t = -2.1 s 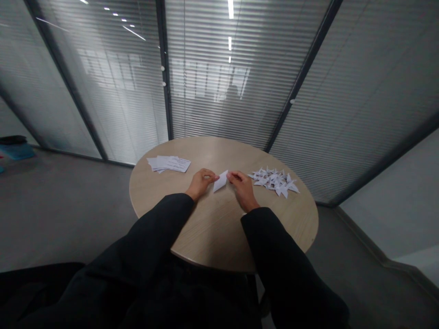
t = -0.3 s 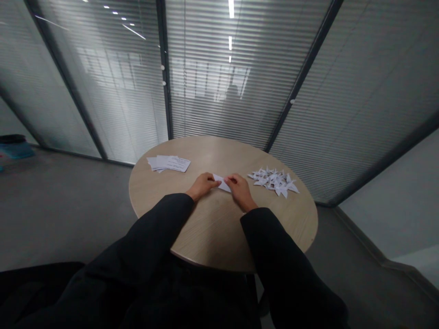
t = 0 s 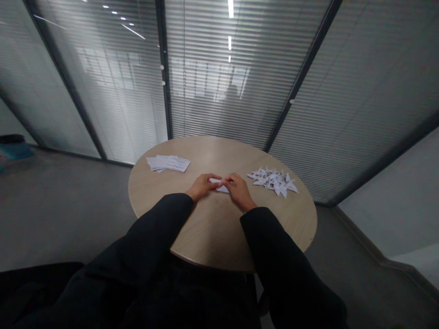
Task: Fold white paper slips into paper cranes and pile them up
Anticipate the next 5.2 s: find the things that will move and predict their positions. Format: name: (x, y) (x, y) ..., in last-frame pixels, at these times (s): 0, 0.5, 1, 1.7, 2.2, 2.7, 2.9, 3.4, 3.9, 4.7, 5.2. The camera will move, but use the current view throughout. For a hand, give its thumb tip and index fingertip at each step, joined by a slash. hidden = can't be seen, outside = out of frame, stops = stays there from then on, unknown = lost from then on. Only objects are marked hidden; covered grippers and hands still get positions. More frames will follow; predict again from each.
partly folded white paper crane: (221, 186) (217, 178) (217, 179) (218, 179) stops
left hand: (224, 185)/(222, 181) (218, 176)/(219, 177) (219, 177)/(220, 178) stops
right hand: (223, 181)/(224, 184) (220, 181)/(219, 178) (219, 183)/(218, 181) (219, 182)/(219, 181) (221, 179)/(221, 181) (223, 178)/(223, 179) (223, 178)/(223, 179) (222, 179)/(222, 180) (223, 179)/(223, 181) (222, 178)/(228, 172) (221, 180)/(229, 171)

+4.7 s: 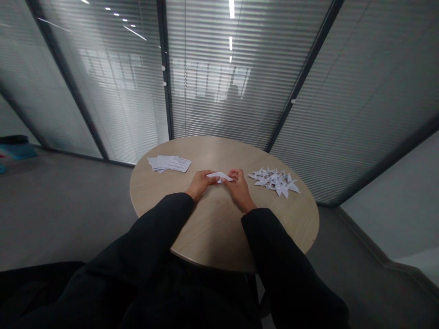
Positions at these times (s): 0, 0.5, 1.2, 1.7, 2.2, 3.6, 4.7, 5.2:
right hand: (222, 178)/(229, 172) (222, 180)/(229, 170) (222, 180)/(229, 172) (223, 180)/(229, 172) (222, 182)/(225, 175) (224, 179)/(220, 180) (226, 175)/(224, 170) (224, 178)/(224, 180)

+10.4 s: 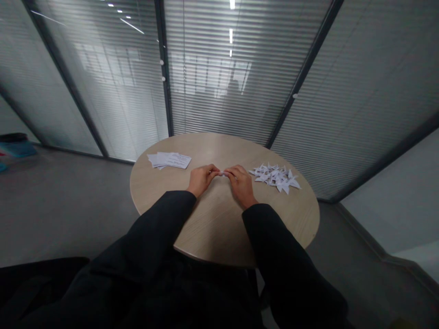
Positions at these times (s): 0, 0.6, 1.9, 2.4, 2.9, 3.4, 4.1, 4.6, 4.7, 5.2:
left hand: (221, 173)/(218, 174) (220, 175)/(218, 176) (223, 180)/(228, 177) (222, 175)/(222, 174) (223, 180)/(223, 170) (223, 176)/(220, 173) stops

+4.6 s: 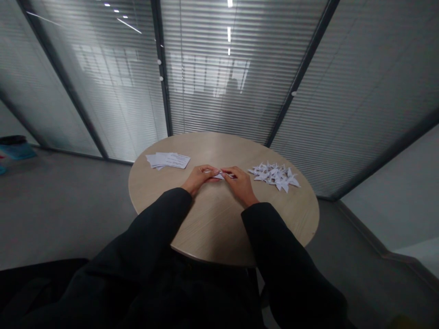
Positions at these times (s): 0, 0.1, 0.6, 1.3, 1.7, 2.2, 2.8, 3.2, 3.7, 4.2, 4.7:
left hand: (220, 171)/(217, 172) (220, 172)/(217, 172) (219, 171)/(217, 170) (220, 172)/(218, 170) (220, 171)/(219, 170) (222, 174)/(219, 172) (221, 173)/(219, 174) (220, 171)/(218, 170) (215, 167)/(214, 163) (216, 168)/(215, 163) (215, 164)/(207, 150)

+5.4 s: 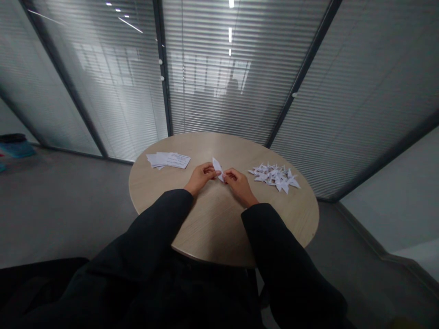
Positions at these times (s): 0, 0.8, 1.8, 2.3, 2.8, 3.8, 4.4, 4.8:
partly folded white paper crane: (218, 170) (221, 181) (228, 174) (227, 174) (226, 176) (226, 169) stops
left hand: (222, 173)/(218, 170) (223, 184)/(221, 171) (228, 183)/(224, 188) (226, 181)/(226, 183) (224, 175)/(223, 177) (222, 173)/(220, 173) (219, 172)/(219, 174) (221, 174)/(219, 177)

